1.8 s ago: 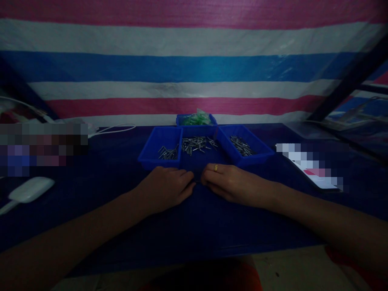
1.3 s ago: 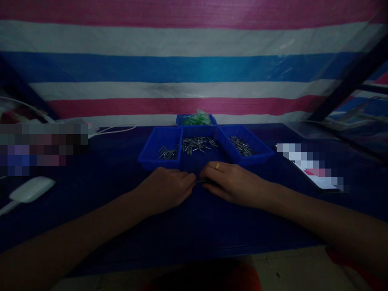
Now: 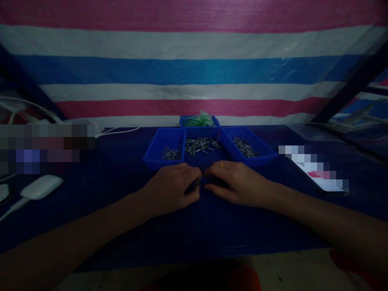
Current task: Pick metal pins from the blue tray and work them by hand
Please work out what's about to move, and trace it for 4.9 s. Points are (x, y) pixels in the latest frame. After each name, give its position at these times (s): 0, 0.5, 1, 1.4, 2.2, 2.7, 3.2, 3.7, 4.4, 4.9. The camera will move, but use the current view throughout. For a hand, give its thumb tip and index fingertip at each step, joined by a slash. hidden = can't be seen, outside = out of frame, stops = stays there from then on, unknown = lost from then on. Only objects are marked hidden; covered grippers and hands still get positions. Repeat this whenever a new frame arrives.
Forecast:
thin metal pin: (201, 183) (201, 179) (203, 175) (204, 176) (205, 183) (203, 180) (203, 174) (203, 177) (201, 179) (203, 174)
left hand: (196, 186)/(197, 185) (199, 183)/(199, 179) (197, 180)/(196, 179) (198, 180)/(197, 177) (200, 185)/(205, 178) (199, 184)/(196, 182) (197, 180)/(192, 181) stops
right hand: (209, 188)/(207, 181) (209, 182)/(209, 182) (213, 176)/(211, 176) (213, 179)/(212, 180) (209, 183)/(208, 185) (208, 189)/(203, 181) (210, 178)/(207, 177) (211, 179)/(209, 179) (211, 183)/(207, 181) (215, 175)/(208, 175)

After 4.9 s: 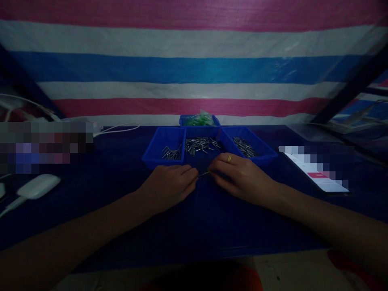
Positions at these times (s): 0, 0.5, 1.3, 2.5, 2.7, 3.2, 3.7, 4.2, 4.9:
thin metal pin: (203, 174) (207, 181) (203, 179) (202, 175) (202, 181) (201, 179) (203, 174) stops
left hand: (195, 180)/(192, 181) (201, 185)/(204, 180) (198, 182)/(196, 178) (194, 179)/(193, 178) (195, 184)/(193, 184) (196, 184)/(193, 183) (195, 181)/(193, 178) (195, 180)/(193, 176) (201, 193)/(205, 189)
right hand: (215, 175)/(208, 174) (210, 183)/(210, 183) (209, 182)/(209, 183) (209, 178)/(209, 177) (210, 184)/(206, 182) (211, 181)/(206, 180) (213, 178)/(209, 177) (213, 178)/(210, 177) (211, 187)/(214, 190)

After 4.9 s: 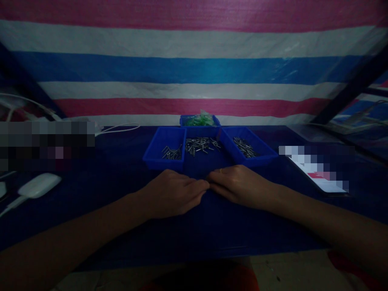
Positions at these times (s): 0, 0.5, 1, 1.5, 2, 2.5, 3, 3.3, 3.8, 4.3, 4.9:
left hand: (202, 193)/(205, 189) (197, 183)/(198, 179) (197, 181)/(195, 177) (196, 183)/(195, 179) (196, 183)/(196, 181) (197, 183)/(195, 180) (197, 182)/(197, 180) (198, 179)/(199, 176) (200, 180)/(201, 175) (195, 176)/(196, 174) (195, 179)/(196, 176)
right hand: (211, 187)/(214, 190) (211, 179)/(213, 180) (212, 179)/(211, 178) (213, 180)/(211, 179) (211, 180)/(210, 180) (212, 181)/(211, 180) (212, 180)/(213, 180) (211, 180)/(213, 181) (211, 178)/(214, 178) (210, 178)/(210, 176) (213, 175)/(212, 175)

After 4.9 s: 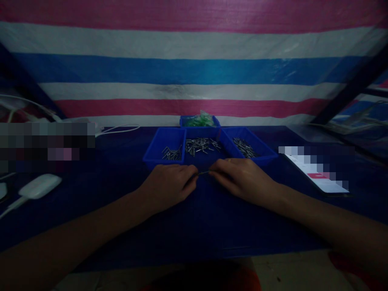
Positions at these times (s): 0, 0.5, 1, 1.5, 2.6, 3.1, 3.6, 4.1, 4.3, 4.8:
thin metal pin: (204, 172) (206, 180) (202, 174) (204, 170) hidden hidden hidden hidden hidden hidden
left hand: (195, 180)/(196, 176) (199, 185)/(199, 182) (196, 181)/(196, 179) (196, 176)/(192, 178) (196, 182)/(187, 184) (196, 182)/(190, 182) (196, 183)/(189, 182) (194, 183)/(191, 180) (195, 184)/(191, 182) (197, 189)/(198, 185)
right hand: (213, 175)/(212, 176) (213, 182)/(216, 184) (211, 176)/(209, 175) (212, 175)/(210, 170) (210, 176)/(204, 153) (201, 170)/(202, 154) (204, 171)/(204, 162) (212, 182)/(208, 177) (212, 183)/(208, 178) (212, 180)/(207, 165)

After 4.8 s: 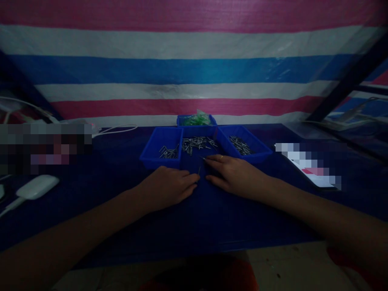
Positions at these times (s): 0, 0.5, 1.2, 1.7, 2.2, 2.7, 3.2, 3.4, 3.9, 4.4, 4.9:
thin metal pin: (199, 170) (199, 173) (197, 177) (201, 189) (201, 180) (201, 171) (204, 177) (204, 179) (201, 183) (198, 186) (198, 178)
left hand: (194, 186)/(195, 183) (195, 188)/(196, 187) (195, 181)/(195, 178) (199, 191)/(202, 190) (197, 183)/(193, 182) (192, 177)/(189, 177) (198, 186)/(197, 183) (199, 185)/(200, 178) (196, 185)/(202, 181) (193, 186)/(193, 185) (195, 182)/(191, 179)
right hand: (209, 177)/(204, 163) (209, 180)/(199, 174) (207, 177)/(207, 178) (206, 186)/(208, 186) (206, 183)/(207, 183) (209, 174)/(210, 175) (210, 180)/(211, 181) (209, 183)/(210, 184) (206, 184)/(208, 186) (206, 185)/(205, 180) (207, 182)/(211, 183)

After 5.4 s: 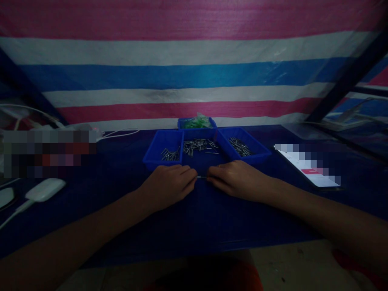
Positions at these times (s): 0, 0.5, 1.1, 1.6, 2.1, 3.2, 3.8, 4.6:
thin metal pin: (202, 177) (202, 177) (200, 178) (201, 173) (203, 179) (200, 173) (202, 173) (198, 168)
left hand: (194, 180)/(193, 179) (198, 182)/(193, 181) (197, 183)/(191, 184) (195, 178)/(192, 177) (198, 183)/(198, 180) (192, 179)/(189, 179) (194, 176)/(188, 178) (192, 172)/(184, 174)
right hand: (211, 180)/(214, 183) (211, 178)/(213, 181) (209, 181)/(206, 180) (211, 176)/(213, 177) (211, 182)/(211, 183) (210, 176)/(208, 176) (209, 179)/(211, 178) (208, 185)/(205, 184)

